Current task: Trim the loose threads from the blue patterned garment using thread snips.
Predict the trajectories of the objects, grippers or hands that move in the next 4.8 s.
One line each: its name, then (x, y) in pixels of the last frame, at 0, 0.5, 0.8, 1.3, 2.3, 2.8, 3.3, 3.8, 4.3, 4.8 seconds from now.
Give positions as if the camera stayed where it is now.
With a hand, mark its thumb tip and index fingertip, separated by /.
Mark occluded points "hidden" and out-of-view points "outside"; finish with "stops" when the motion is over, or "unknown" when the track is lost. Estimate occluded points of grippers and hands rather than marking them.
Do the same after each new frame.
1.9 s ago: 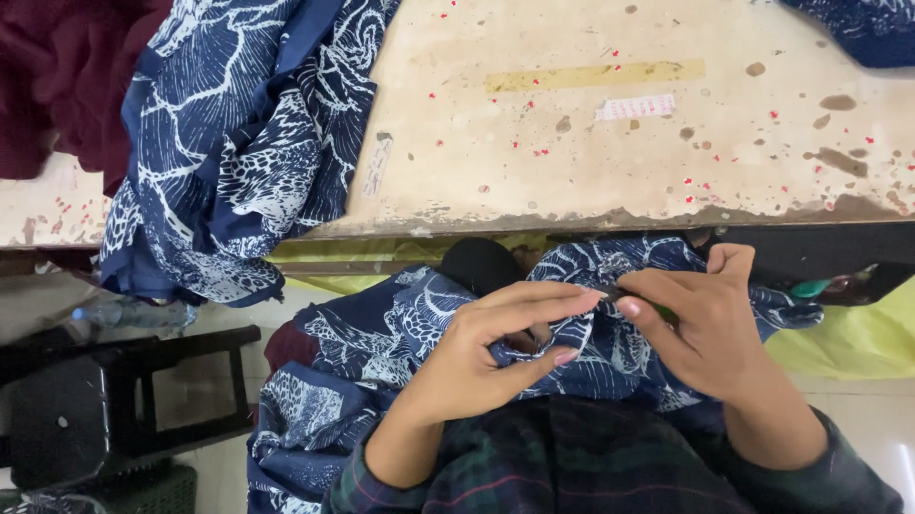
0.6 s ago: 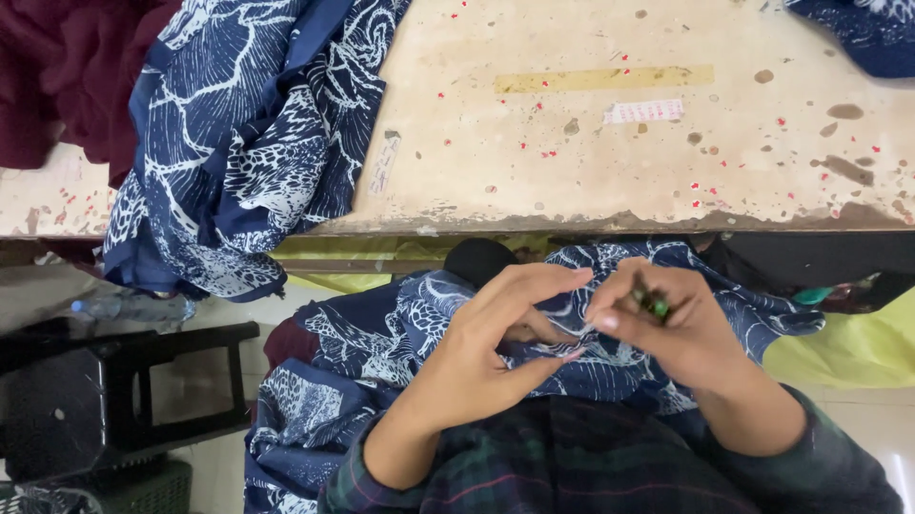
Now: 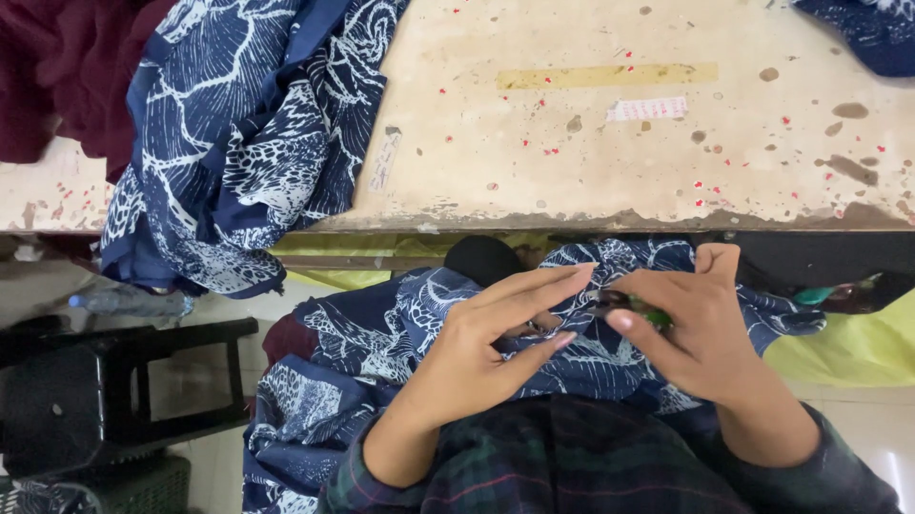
green-handled thread snips: (639, 310) (632, 306) (685, 305) (752, 318) hidden hidden (696, 371) (694, 314) (688, 313) (672, 330)
blue and white patterned garment: (593, 350) (589, 351) (558, 332) (607, 341) (608, 337) (646, 338) (617, 339) (617, 341) (630, 332) (622, 333)
left hand: (568, 339)/(586, 277) (567, 338)/(578, 274) (359, 248)/(329, 223) (579, 360)/(567, 340) (348, 336)/(335, 350) (633, 368)/(626, 336) (631, 357)/(579, 355) (633, 368)/(617, 340) (618, 355)/(642, 292) (619, 360)/(643, 291)
right hand: (618, 314)/(611, 313) (600, 326)/(590, 299) (640, 308)/(631, 304) (698, 312)/(691, 301) (901, 277)/(892, 272) (911, 312)/(892, 297) (649, 342)/(652, 329) (668, 285)/(655, 294) (678, 321)/(679, 302) (649, 333)/(642, 317)

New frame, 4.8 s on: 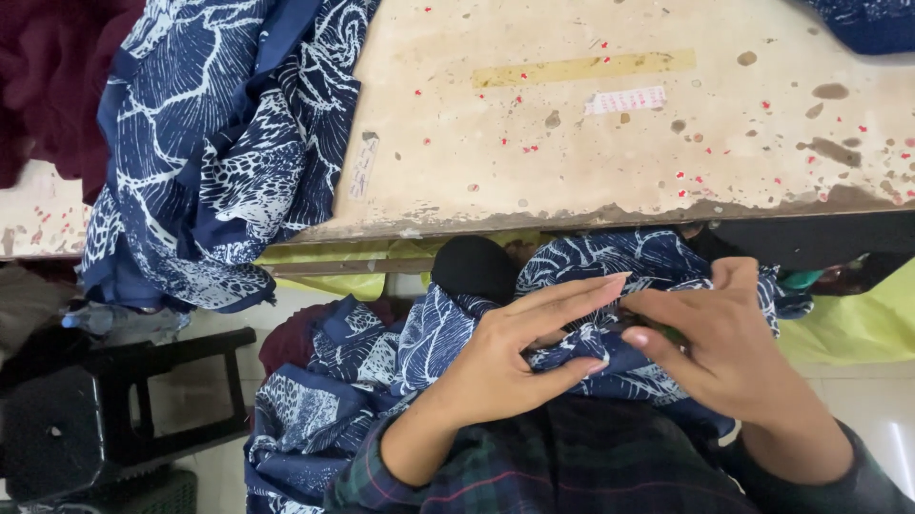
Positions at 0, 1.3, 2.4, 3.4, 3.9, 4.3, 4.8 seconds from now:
green-handled thread snips: (655, 327) (846, 271) (686, 298) (629, 301) (630, 304) (625, 307) (640, 315)
left hand: (598, 363)/(619, 292) (478, 347)/(483, 334) (588, 367)/(568, 324) (570, 358)/(592, 277) (570, 364)/(597, 287) stops
right hand: (631, 332)/(626, 314) (792, 274)/(775, 268) (613, 305)/(613, 299) (617, 308)/(622, 294) (617, 313)/(637, 292) (615, 312)/(639, 304) (619, 323)/(637, 316)

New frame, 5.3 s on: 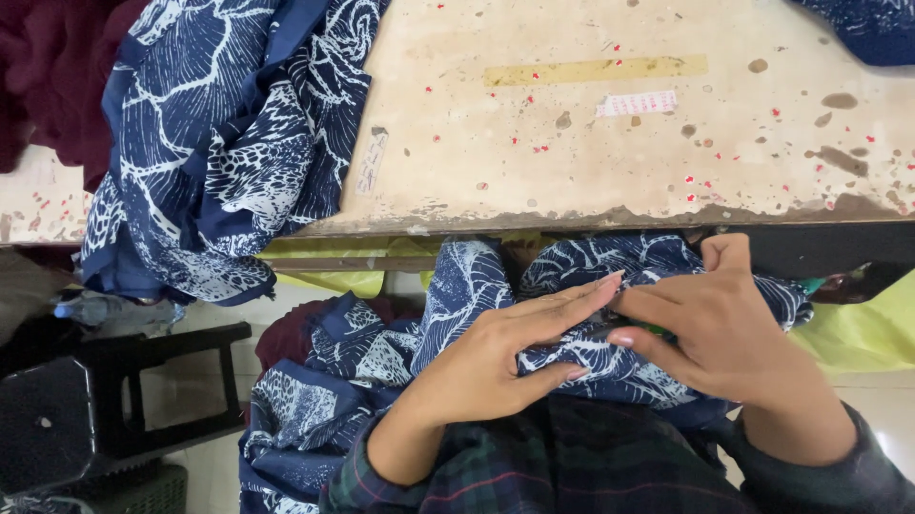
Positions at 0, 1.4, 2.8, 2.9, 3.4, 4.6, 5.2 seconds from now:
green-handled thread snips: (640, 326) (689, 303) (833, 284) (834, 284) (695, 336) (682, 314) (743, 288)
blue and white patterned garment: (593, 346) (584, 341) (600, 349) (618, 351) (599, 329) (605, 332) (613, 331)
left hand: (585, 369)/(616, 291) (537, 344)/(545, 292) (519, 319)/(510, 251) (605, 337)/(594, 265) (603, 330)/(547, 327) (596, 349)/(547, 324) (569, 343)/(514, 345)
right hand: (617, 336)/(642, 325) (646, 305)/(625, 302) (783, 284)/(752, 277) (785, 285)/(762, 280) (635, 311)/(647, 292) (679, 312)/(660, 308) (695, 283)/(687, 280)

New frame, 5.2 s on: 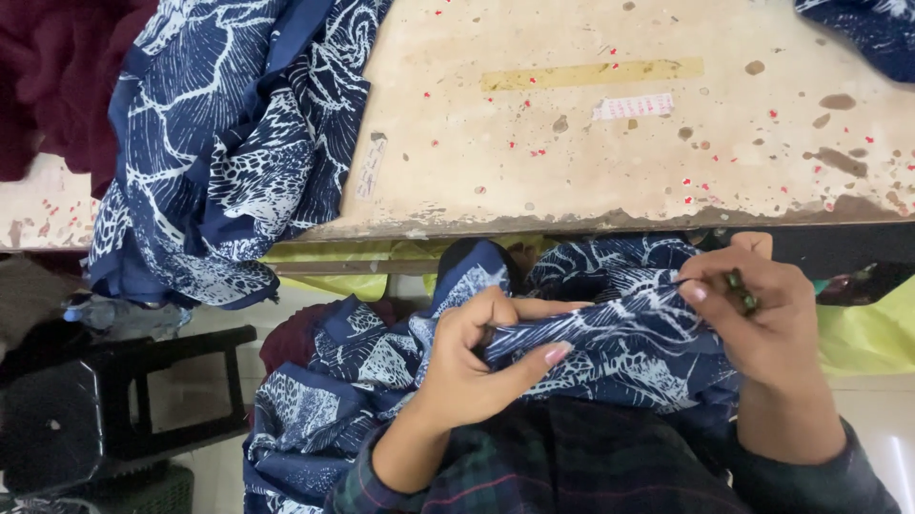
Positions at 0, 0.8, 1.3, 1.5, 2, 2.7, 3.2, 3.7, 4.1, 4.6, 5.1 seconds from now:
green-handled thread snips: (739, 291) (717, 294) (655, 324) (662, 329) (658, 335) (774, 319) (845, 278) (791, 260) (689, 339) (682, 300) (660, 316)
blue and white patterned garment: (608, 336) (599, 336) (589, 335) (588, 339) (586, 341) (604, 337) (611, 333) (607, 328) (587, 336) stops
left hand: (562, 348)/(508, 349) (588, 349)/(534, 342) (585, 345)/(530, 339) (587, 352)/(535, 345) (586, 354)/(542, 347) (566, 379)/(513, 365) (531, 366)/(493, 373) (541, 368)/(485, 350) (567, 357)/(521, 337) (552, 354)/(505, 318) (549, 359)/(512, 310)
right hand: (691, 287)/(683, 284) (654, 292)/(639, 292) (633, 342)/(624, 316) (620, 336)/(626, 324) (621, 336)/(618, 333) (710, 322)/(708, 316) (781, 283)/(770, 285) (722, 238)/(745, 220) (629, 321)/(623, 324) (677, 328)/(668, 289) (639, 333)/(629, 310)

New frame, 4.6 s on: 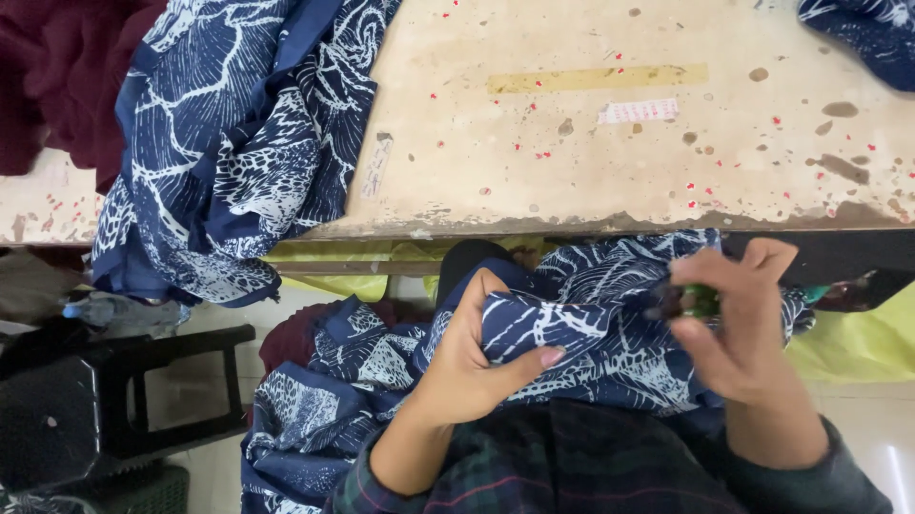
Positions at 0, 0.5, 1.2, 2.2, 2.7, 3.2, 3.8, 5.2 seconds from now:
green-handled thread snips: (686, 301) (664, 317) (761, 288) (633, 331) (655, 320) (775, 290) (723, 251) (767, 307)
blue and white patterned garment: (593, 336) (590, 337) (604, 328) (584, 331) (585, 337) (594, 336) (592, 326) (586, 317)
left hand: (557, 353)/(510, 317) (554, 358)/(517, 308) (533, 369)/(491, 349) (555, 348)/(503, 328) (560, 354)/(509, 336) (499, 351)/(494, 345) (488, 322)/(513, 322) (624, 356)/(652, 314)
right hand: (681, 329)/(672, 290) (643, 333)/(634, 311) (706, 294)/(699, 291) (632, 344)/(617, 312) (626, 323)/(608, 316) (729, 296)/(718, 297) (680, 253)/(690, 215) (717, 299)/(742, 264)

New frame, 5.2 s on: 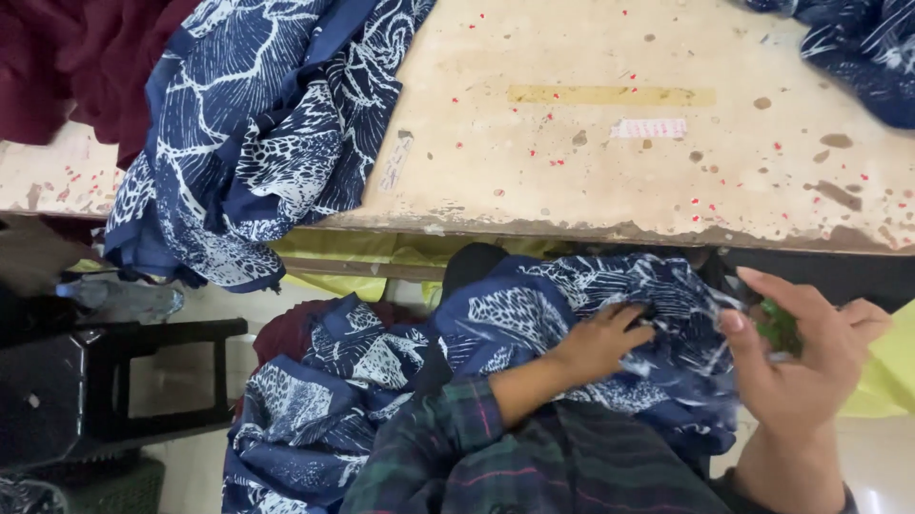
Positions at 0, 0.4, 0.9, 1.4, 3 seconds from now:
green-handled thread snips: (769, 317) (811, 321) (740, 297) (740, 294) (766, 237)
blue and white patterned garment: (586, 328) (433, 340) (219, 496) (321, 424) (252, 383)
blue and white patterned garment: (265, 131) (265, 131) (265, 131) (265, 131) (591, 55)
left hand: (622, 368)/(652, 328) (415, 350)/(399, 310) (293, 490)/(271, 456) (356, 435)/(330, 428) outside
right hand: (722, 307)/(746, 275) (783, 307)/(795, 280) (714, 293)/(719, 261) (709, 298)/(717, 263) (734, 218)/(741, 187)

